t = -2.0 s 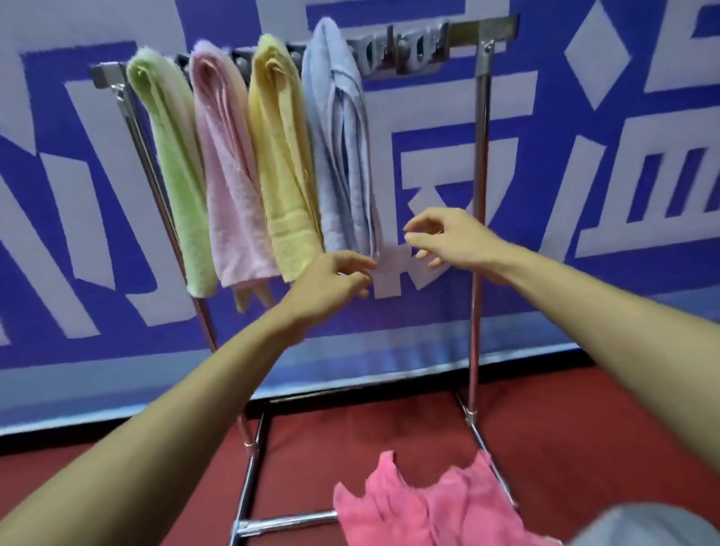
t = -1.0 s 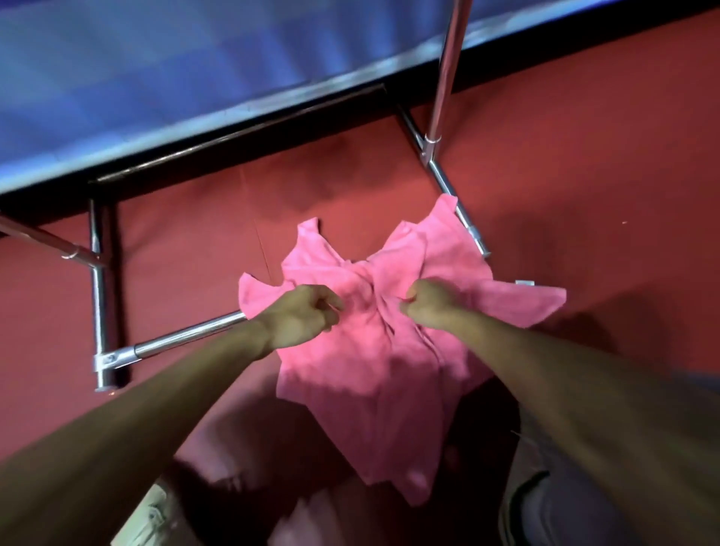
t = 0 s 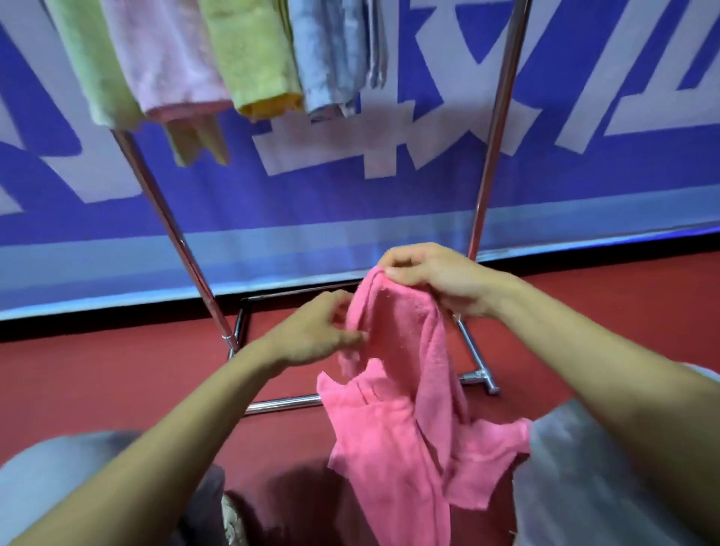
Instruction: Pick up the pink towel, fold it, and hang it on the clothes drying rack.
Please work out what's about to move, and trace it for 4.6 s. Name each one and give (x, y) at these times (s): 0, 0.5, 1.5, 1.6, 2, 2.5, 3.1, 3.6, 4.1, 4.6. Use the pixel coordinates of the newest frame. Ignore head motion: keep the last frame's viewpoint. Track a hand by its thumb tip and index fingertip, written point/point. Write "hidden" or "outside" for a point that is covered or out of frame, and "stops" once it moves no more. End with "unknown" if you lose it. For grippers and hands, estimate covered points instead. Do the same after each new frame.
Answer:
pink towel: (428, 371) (375, 414) (388, 412) (398, 399) (416, 391) (386, 397) (378, 426) (374, 407) (384, 435) (384, 416)
left hand: (368, 341)/(366, 322) (342, 272)/(330, 282) (372, 317)/(360, 307) (372, 329)/(361, 322) (360, 340)/(348, 347) (342, 289)/(337, 302) (312, 275)/(310, 279) (292, 285)/(284, 275) (368, 332)/(350, 253) (372, 310)/(351, 304)
right hand: (381, 279)/(379, 282) (383, 269)/(382, 275) (384, 227)/(380, 231) (408, 208)/(400, 210) (459, 206)/(455, 203) (403, 260)/(386, 263) (344, 344)/(373, 329) (371, 276)/(371, 280) (369, 287)/(366, 279) (387, 270)/(379, 254)

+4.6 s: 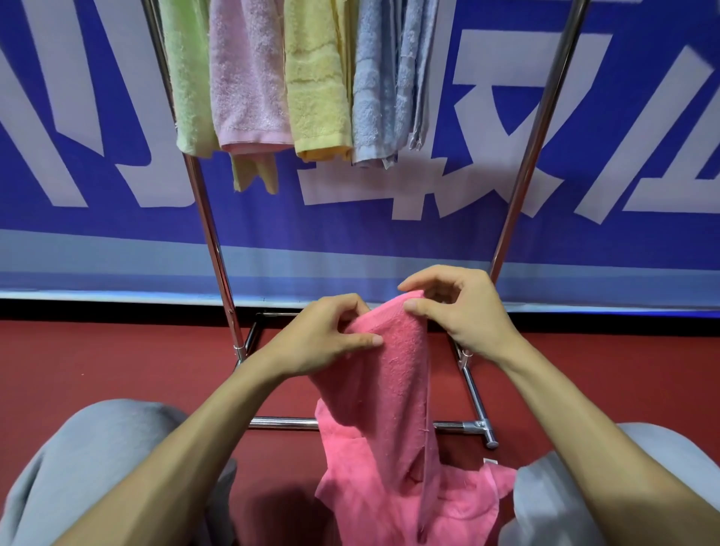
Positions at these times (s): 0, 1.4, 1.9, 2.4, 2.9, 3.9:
pink towel: (394, 422) (407, 325) (405, 197) (379, 285) (360, 415) (371, 404)
left hand: (385, 341)/(368, 332) (329, 120)/(336, 148) outside (294, 16)/(315, 29) (323, 275)/(321, 286) (389, 320)/(382, 305)
right hand: (404, 306)/(400, 291) (457, 152)/(458, 143) outside (462, 54)/(458, 47) (421, 314)/(419, 312) (386, 308)/(386, 307)

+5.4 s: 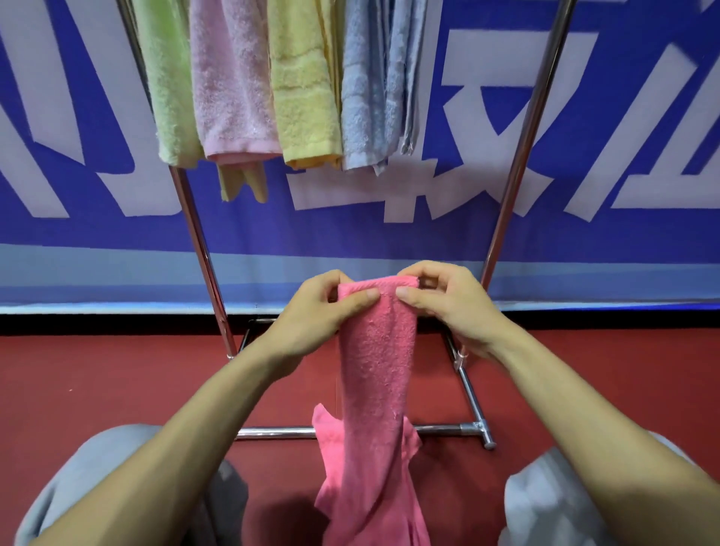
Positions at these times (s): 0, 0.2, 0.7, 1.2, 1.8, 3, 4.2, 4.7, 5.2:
pink towel: (374, 417) (379, 364) (392, 96) (448, 14) (451, 150) (351, 333) (375, 348) (359, 341) (374, 339)
left hand: (378, 292)/(360, 302) (371, 207)/(370, 221) outside outside outside (288, 248)/(294, 247) (366, 279)/(375, 285) (333, 261)/(331, 268) (351, 266)/(358, 281)
right hand: (394, 294)/(392, 285) (398, 207)/(396, 205) outside outside outside/(450, 5) (373, 334)/(371, 329) (412, 263)/(389, 279) (374, 300)/(358, 307) (385, 278)/(377, 278)

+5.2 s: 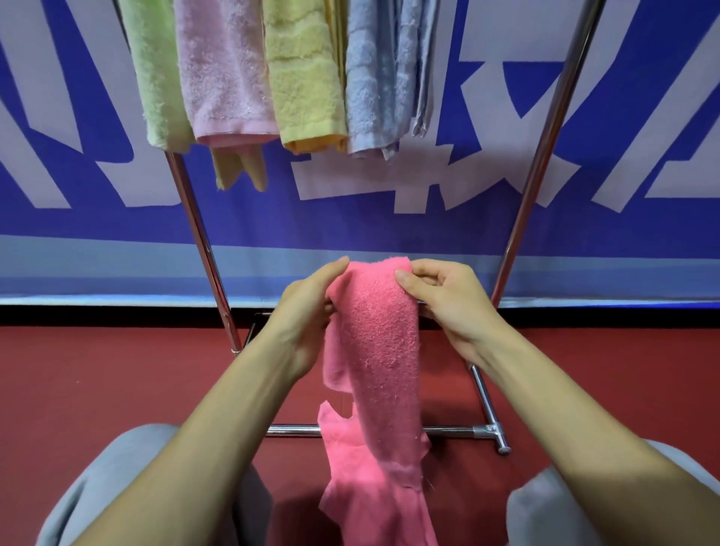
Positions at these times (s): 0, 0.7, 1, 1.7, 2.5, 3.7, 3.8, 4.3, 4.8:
pink towel: (380, 343) (396, 340) (378, 349) (407, 362) (406, 366) outside outside outside outside
left hand: (355, 261)/(363, 278) (384, 289)/(385, 276) (366, 284)/(363, 276) (384, 303)/(397, 302) (397, 323)/(400, 330) outside outside outside outside
right hand: (393, 275)/(385, 275) (421, 295)/(432, 223) (403, 301)/(411, 245) (426, 288)/(420, 270) (411, 301)/(410, 277) outside outside outside outside

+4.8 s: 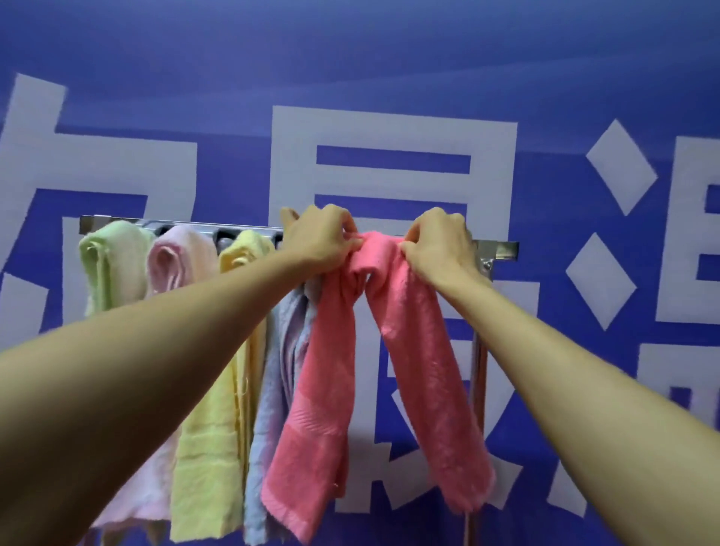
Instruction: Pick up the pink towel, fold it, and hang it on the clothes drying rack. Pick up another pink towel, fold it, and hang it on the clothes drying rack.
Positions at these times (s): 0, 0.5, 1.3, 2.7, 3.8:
pink towel: (388, 326) (374, 391) (360, 482) stops
left hand: (364, 230)/(357, 231) (358, 254)/(356, 226) outside outside outside
right hand: (414, 241)/(409, 244) (392, 269)/(391, 275) outside outside outside

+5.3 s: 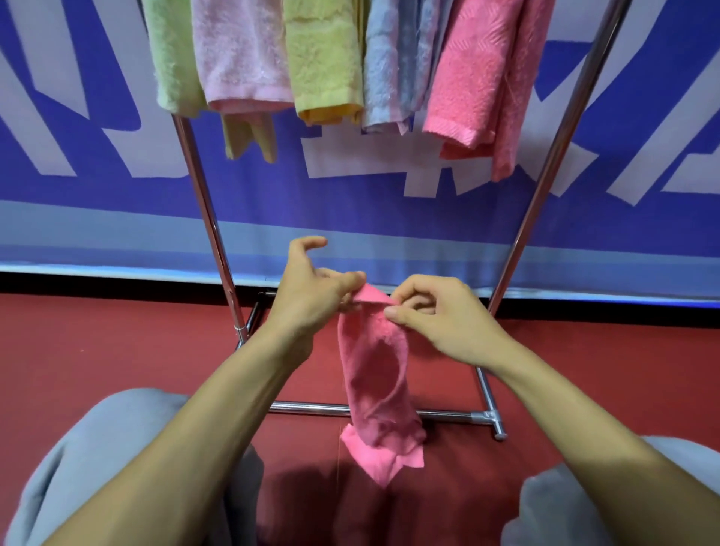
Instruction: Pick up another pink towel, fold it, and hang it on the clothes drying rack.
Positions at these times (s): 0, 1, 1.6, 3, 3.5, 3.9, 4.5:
pink towel: (379, 383) (357, 342) (372, 361) (386, 383) (377, 308) hidden hidden
left hand: (360, 277)/(342, 251) (282, 204)/(291, 205) (344, 247)/(351, 267) (384, 282)/(392, 290) (314, 172)/(327, 174) outside unknown
right hand: (383, 314)/(392, 314) (395, 334)/(403, 335) (421, 294)/(402, 280) (389, 337)/(390, 332) (429, 218)/(443, 212) outside unknown

